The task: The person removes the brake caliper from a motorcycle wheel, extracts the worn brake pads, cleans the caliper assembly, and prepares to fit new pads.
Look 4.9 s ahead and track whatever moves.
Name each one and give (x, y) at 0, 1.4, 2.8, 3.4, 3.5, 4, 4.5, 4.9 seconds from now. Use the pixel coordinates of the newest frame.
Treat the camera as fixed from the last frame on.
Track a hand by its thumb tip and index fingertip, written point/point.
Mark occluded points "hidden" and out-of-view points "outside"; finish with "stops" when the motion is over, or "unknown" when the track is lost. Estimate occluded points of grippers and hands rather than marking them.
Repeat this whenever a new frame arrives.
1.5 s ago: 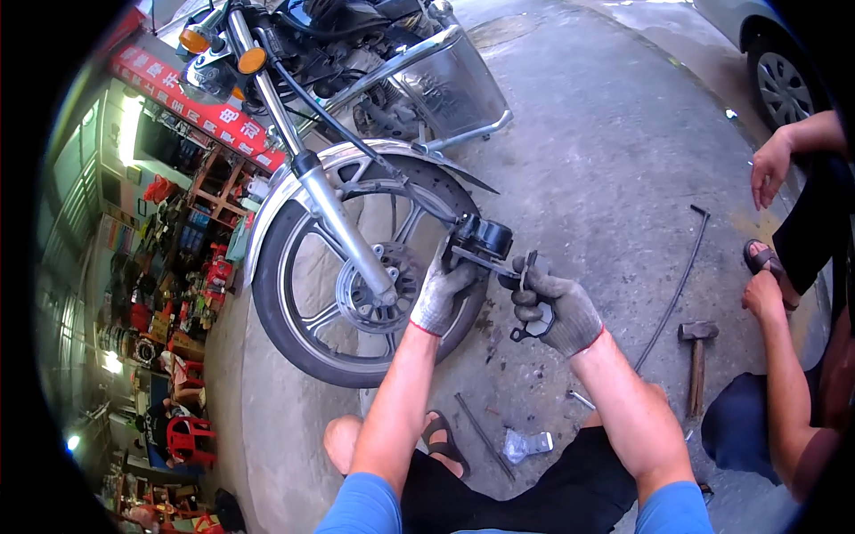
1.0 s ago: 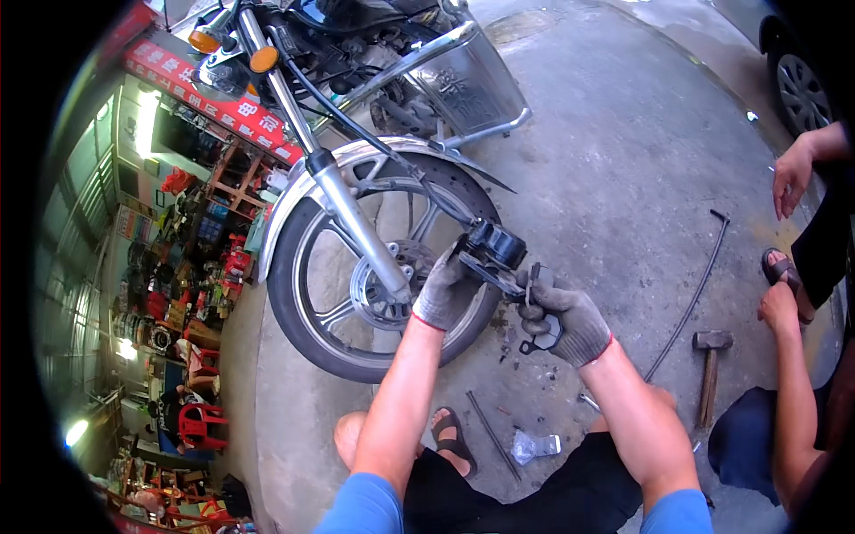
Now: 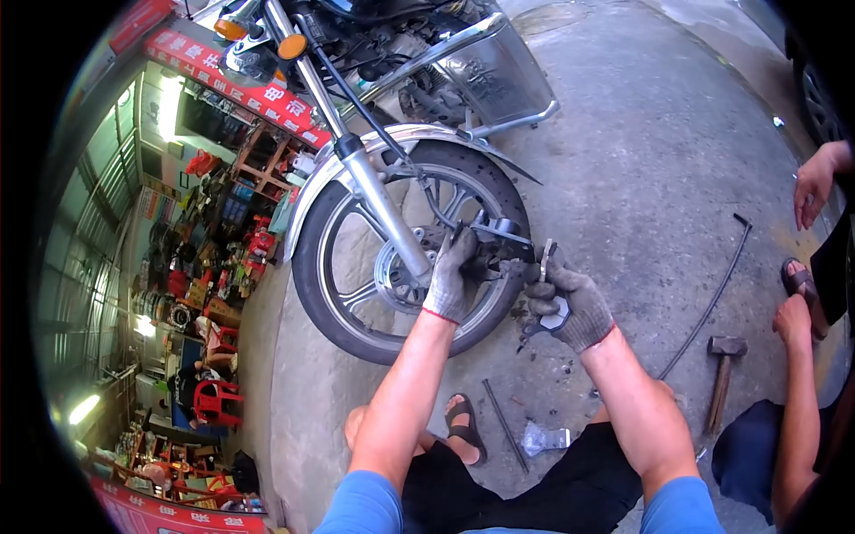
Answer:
black brake caliper: (494, 248) (480, 251) (482, 225) (483, 228) (483, 229) (492, 231) (496, 229) (499, 230)
dark brake pad with grey lining: (550, 315) (481, 289) (527, 273) (519, 284) (520, 283) (519, 279) (516, 276) (515, 273)
left hand: (470, 235)/(479, 221) (481, 253)/(478, 239) (444, 210)/(480, 196) unknown
right hand: (554, 262)/(537, 257) (472, 296)/(485, 270) (510, 280)/(522, 273) (503, 292)/(514, 287) (503, 293)/(513, 288) (509, 292)/(513, 285) (512, 284)/(514, 282) (514, 277)/(512, 278)

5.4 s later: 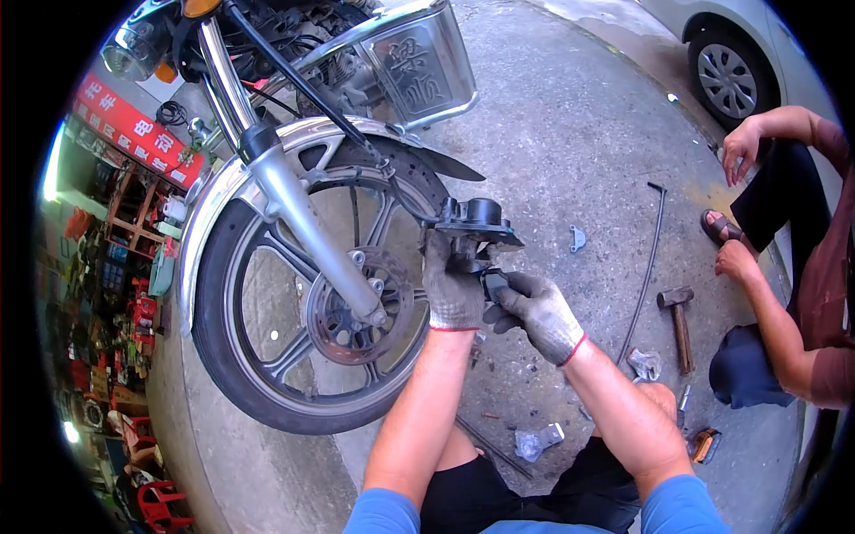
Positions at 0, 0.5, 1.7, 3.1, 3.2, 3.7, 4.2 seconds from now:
black brake caliper: (474, 232) (469, 233) (469, 227) (512, 213) (512, 214) (511, 218) (514, 211)
dark brake pad with grey lining: (494, 284) (497, 293) (498, 289) (539, 246) (539, 247) (538, 253) (549, 255)
left hand: (430, 234)/(451, 210) (426, 236)/(454, 211) (415, 228)/(452, 202) (525, 252)/(491, 195) (524, 252)/(487, 196) (517, 246)/(496, 202) (518, 233)/(500, 202)
right hand: (499, 292)/(488, 288) (500, 297)/(497, 288) (500, 296)/(500, 278) (538, 262)/(539, 247) (538, 262)/(539, 248) (533, 266)/(533, 251) (539, 268)/(539, 255)

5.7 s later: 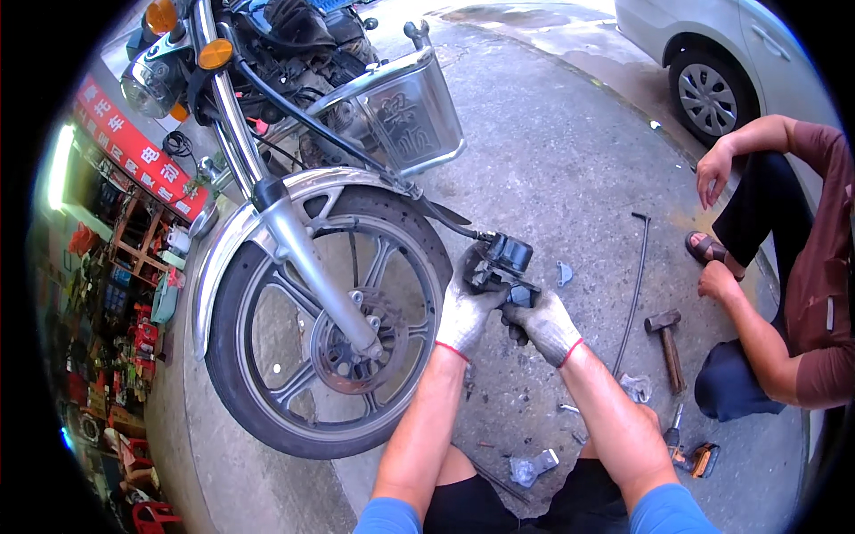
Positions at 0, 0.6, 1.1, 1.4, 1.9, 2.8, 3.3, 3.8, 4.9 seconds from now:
left hand: (506, 292)/(482, 246) (502, 283)/(486, 241) (516, 301)/(493, 246) (515, 299)/(491, 247) (513, 302)/(489, 247) (506, 302)/(484, 250) (501, 304)/(486, 246) (499, 303)/(482, 248) (479, 259)/(498, 251)
right hand: (504, 312)/(505, 310) (519, 316)/(519, 308) (518, 316)/(518, 305) (525, 312)/(518, 305) (524, 307)/(522, 305) (520, 306)/(524, 310) (520, 307)/(521, 309) (516, 305)/(516, 306) (540, 301)/(539, 288)

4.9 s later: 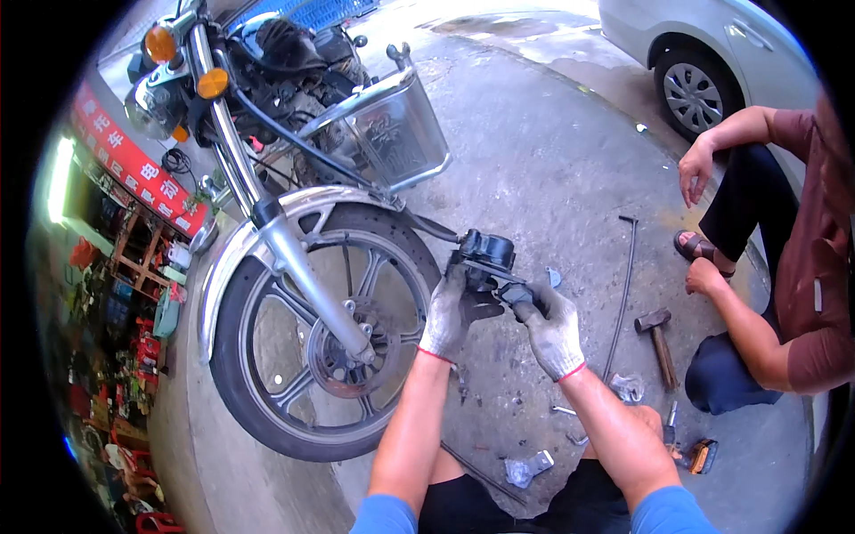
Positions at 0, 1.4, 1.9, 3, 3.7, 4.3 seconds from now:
black brake caliper: (485, 260) (512, 214) (511, 222) (472, 248) (478, 250) (466, 259)
dark brake pad with grey lining: (516, 295) (526, 215) (525, 214) (540, 245) (519, 245) (504, 274)
left hand: (460, 266)/(480, 258) (462, 215)/(508, 187) (457, 219)/(515, 196) (415, 245)/(467, 224) (417, 256)/(475, 220) (405, 271)/(459, 230)
right hand: (520, 303)/(519, 291) (541, 231)/(543, 208) (538, 228)/(546, 204) (543, 260)/(554, 246) (529, 258)/(541, 242) (514, 288)/(527, 267)

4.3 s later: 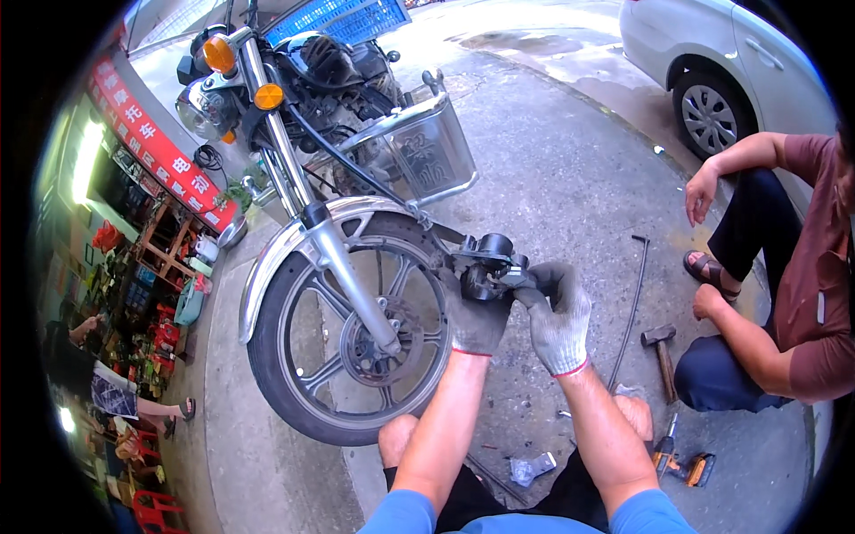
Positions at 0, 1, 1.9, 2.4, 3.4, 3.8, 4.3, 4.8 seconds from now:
black brake caliper: (486, 266) (478, 277) (462, 296) (437, 312) (438, 303) stops
dark brake pad with grey lining: (517, 279) (531, 305) (585, 308) (558, 400) (556, 400) stops
left hand: (436, 272)/(481, 241) (423, 280)/(490, 252) (415, 288)/(454, 268) (393, 304)/(424, 286) (394, 298)/(424, 279) (397, 299)/(428, 281) (396, 294)/(416, 281) (394, 298)/(418, 281)
right hand: (524, 291)/(536, 274) (533, 317)/(546, 297) (587, 315)/(594, 309) (553, 400)/(565, 396) (557, 403)/(567, 395) (558, 406)/(566, 396) (563, 405)/(563, 394) (552, 407)/(558, 393)

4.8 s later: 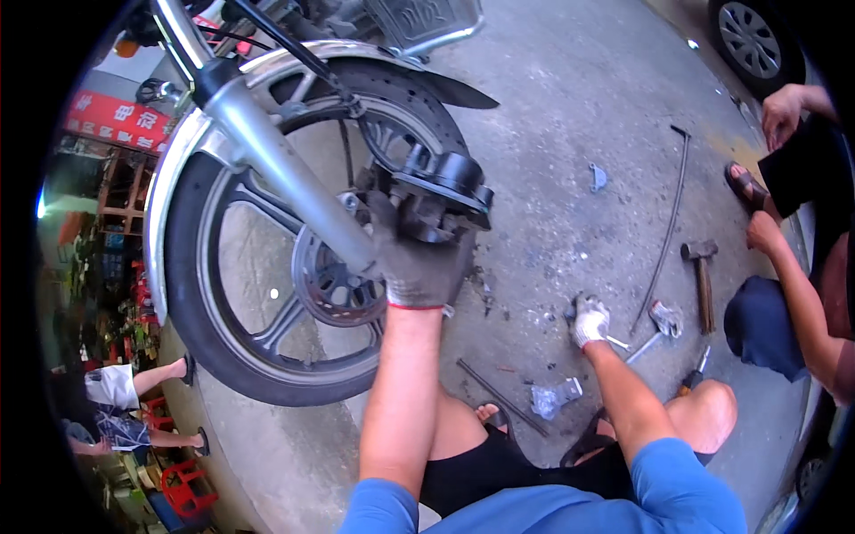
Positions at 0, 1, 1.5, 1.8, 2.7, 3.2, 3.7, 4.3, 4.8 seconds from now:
black brake caliper: (440, 195) (450, 201) (470, 205) (469, 204) (461, 203) (472, 199) (456, 208) (460, 212) (471, 200)
left hand: (365, 197)/(406, 162) (375, 205)/(423, 166) (406, 216)/(441, 177) (404, 215)/(437, 176) (398, 212)/(437, 170) (402, 207)/(452, 164) (372, 217)/(460, 168) (391, 223)/(459, 176) (435, 214)/(449, 168)
right hand: (573, 318)/(581, 302) (492, 242)/(505, 177) (496, 236)/(508, 171) (498, 230)/(506, 170) (502, 239)/(513, 218) (512, 237)/(524, 213) (499, 251)/(498, 219) (504, 201)/(477, 201) (517, 233)/(505, 215)

